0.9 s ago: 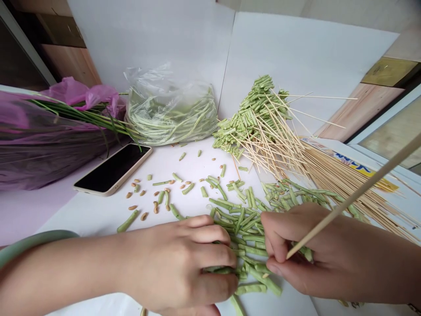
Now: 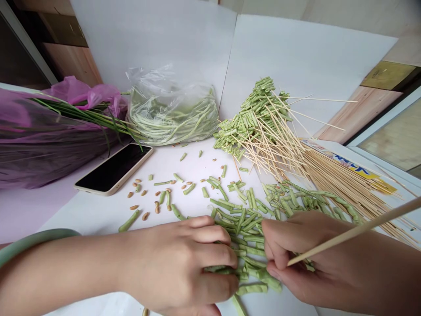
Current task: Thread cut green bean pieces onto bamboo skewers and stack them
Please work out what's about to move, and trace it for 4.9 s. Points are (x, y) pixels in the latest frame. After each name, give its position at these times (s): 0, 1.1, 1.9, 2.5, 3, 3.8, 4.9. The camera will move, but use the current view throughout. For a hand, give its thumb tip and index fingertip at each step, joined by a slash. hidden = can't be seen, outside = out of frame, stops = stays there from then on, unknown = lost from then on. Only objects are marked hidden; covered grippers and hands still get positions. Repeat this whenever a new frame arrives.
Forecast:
bamboo skewer: (354, 232) (352, 189) (304, 158) (365, 128) (366, 185) (347, 131) (368, 119)
left hand: outside/(235, 288) outside/(234, 287) outside/(237, 287) outside/(245, 266) outside/(246, 266) outside/(245, 267) (209, 234)/(226, 226)
right hand: (283, 259)/(293, 270) (273, 254)/(287, 265) (261, 227)/(278, 227) (265, 236)/(281, 238) (267, 238)/(283, 249) (268, 228)/(287, 229) (264, 191)/(286, 196)

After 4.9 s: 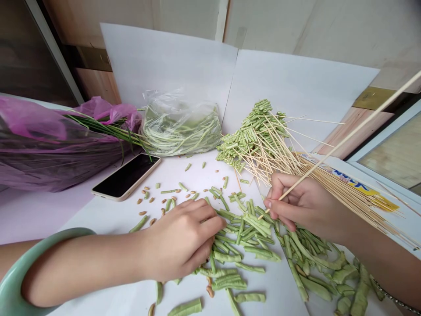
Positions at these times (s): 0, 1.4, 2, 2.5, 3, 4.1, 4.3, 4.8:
bamboo skewer: (341, 144) (332, 148) (309, 155) (317, 154) (317, 152) (320, 145) stops
left hand: (210, 241)/(226, 234) (236, 275)/(236, 243) (230, 249)/(235, 224) (234, 256)/(235, 219) (233, 252)/(236, 223) (228, 243)/(231, 224) (227, 242)/(231, 225) (225, 235)/(227, 222)
right hand: (261, 202)/(280, 207) (261, 205)/(278, 211) (248, 188)/(259, 200) (249, 190)/(256, 197) (248, 193)/(255, 200) (250, 196)/(254, 206) (249, 198)/(255, 208) (246, 202)/(254, 213)

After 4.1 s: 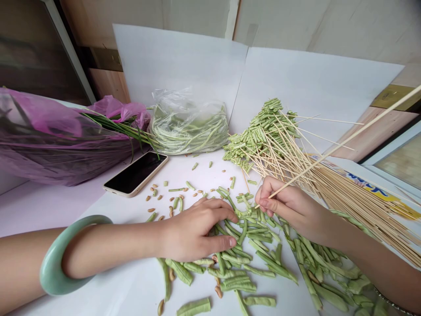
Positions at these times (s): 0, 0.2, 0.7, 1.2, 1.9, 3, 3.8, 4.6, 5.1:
bamboo skewer: (339, 146) (339, 149) (342, 147) (335, 166) (336, 170) (324, 209) (318, 236) (321, 228) (320, 231)
cut green bean piece: hidden hidden hidden hidden hidden (243, 204) (238, 218) (242, 208) (236, 213)
left hand: (237, 244)/(240, 225) (236, 243)/(240, 226) (234, 236)/(235, 222) (234, 239)/(238, 222) (233, 239)/(238, 223) (234, 211)/(221, 218) (236, 222)/(223, 224) (238, 216)/(227, 214) (240, 218)/(234, 217)
right hand: (260, 197)/(264, 208) (259, 199)/(265, 210) (256, 203)/(264, 214) (254, 206)/(263, 218) (251, 209)/(260, 220) (256, 203)/(269, 214) (255, 221)/(273, 238) (254, 211)/(269, 225) (250, 213)/(264, 226)

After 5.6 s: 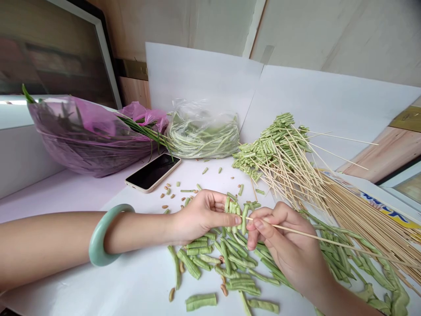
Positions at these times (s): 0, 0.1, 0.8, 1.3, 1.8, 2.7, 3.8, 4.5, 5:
bamboo skewer: (322, 239) (322, 240) (317, 236) (320, 227) (317, 232) (296, 202) (301, 207) (300, 203) (300, 200)
cut green bean piece: (245, 219) (244, 219) (243, 219) (248, 210) (244, 219) (228, 206) (239, 202) (245, 197) (248, 193)
cut green bean piece: (238, 214) (238, 214) (237, 216) (243, 209) (239, 217) (222, 205) (225, 204) (239, 195) (242, 193)
cut green bean piece: hidden hidden (233, 213) (239, 208) (235, 215) (218, 205) (219, 202) (226, 196) (237, 193)
cut green bean piece: hidden hidden (228, 210) (234, 206) (230, 211) (214, 204) (214, 201) (221, 193) (224, 189)
cut green bean piece: hidden hidden (224, 209) (230, 201) (225, 208) (209, 201) (211, 197) (217, 190) (221, 186)
left hand: (252, 228)/(246, 221) (252, 228)/(247, 221) (252, 230)/(243, 221) (247, 212)/(234, 210) (250, 224)/(240, 219) (239, 208)/(231, 207) (237, 207)/(230, 210) (235, 197)/(232, 201) (231, 190)/(230, 196)
right hand: (258, 221)/(270, 234) (258, 221)/(269, 233) (254, 218)/(270, 235) (259, 211)/(270, 222) (254, 218)/(268, 233) (282, 200)/(275, 205) (287, 201)/(278, 204) (295, 197)/(285, 200) (295, 193)/(285, 196)

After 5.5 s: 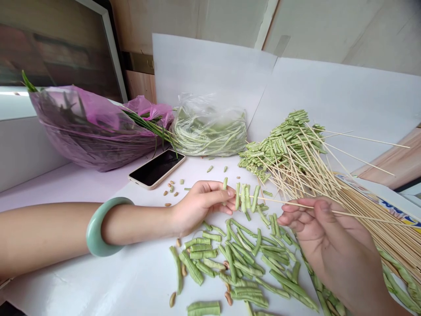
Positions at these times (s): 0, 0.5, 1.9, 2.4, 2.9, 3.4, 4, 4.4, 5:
bamboo skewer: (319, 209) (319, 208) (361, 185) (363, 185) (363, 186) (365, 193) (365, 197) (371, 193) (329, 190)
cut green bean piece: (256, 197) (259, 195) (288, 209) (289, 202) (291, 210) hidden hidden hidden (277, 204)
cut green bean piece: (248, 197) (251, 195) (282, 214) hidden hidden hidden hidden hidden (270, 208)
cut green bean piece: (243, 197) (246, 195) (276, 216) hidden hidden hidden hidden hidden (265, 209)
cut green bean piece: (237, 196) (241, 195) (271, 216) hidden hidden hidden hidden hidden (260, 209)
cut green bean piece: (225, 187) (229, 189) (264, 215) hidden hidden hidden hidden hidden (254, 208)
left hand: (239, 193)/(237, 199) (238, 192)/(235, 196) (231, 229)/(246, 229) (227, 229)/(242, 237) (228, 230)/(244, 237) (247, 265)/(261, 233) (248, 264)/(261, 234) (250, 262)/(261, 235) (246, 216)/(242, 212)
right hand: (313, 200)/(299, 202) (315, 202)/(303, 203) (350, 182)/(335, 193) (337, 183)/(323, 192) (342, 185)/(329, 197) (338, 198)/(321, 208) (333, 198)/(318, 212) (329, 200)/(316, 213) (331, 181)/(317, 191)

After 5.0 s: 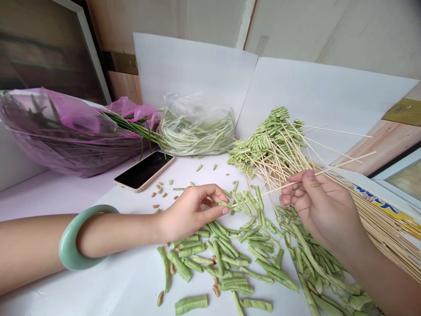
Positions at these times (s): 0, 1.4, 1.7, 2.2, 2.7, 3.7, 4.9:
bamboo skewer: (303, 180) (309, 186) (309, 189) (286, 187) (266, 171) (304, 147) hidden
cut green bean piece: (259, 197) (251, 193) (248, 195) (239, 189) (222, 175) hidden hidden
cut green bean piece: (253, 201) (243, 194) (240, 196) (233, 191) (217, 176) hidden hidden
cut green bean piece: (249, 202) (238, 194) (235, 197) (229, 190) (213, 176) hidden hidden
cut green bean piece: (244, 203) (233, 194) (230, 198) (223, 189) (209, 174) hidden hidden
cut green bean piece: (239, 202) (229, 193) (225, 197) (219, 187) (205, 171) hidden hidden
cut green bean piece: (225, 205) (221, 194) (220, 196) (214, 186) (201, 171) hidden hidden
left hand: (231, 210)/(228, 207) (229, 196)/(220, 198) (230, 200)/(219, 200) (227, 192)/(216, 191) (212, 175)/(208, 177) (214, 180)/(208, 173) (215, 187)/(211, 181)
right hand: (303, 171)/(293, 182) (308, 179)/(292, 186) (302, 183)/(287, 188) (287, 181)/(275, 186) (310, 170)/(308, 168) (333, 161)/(329, 168) (339, 194)/(343, 193)

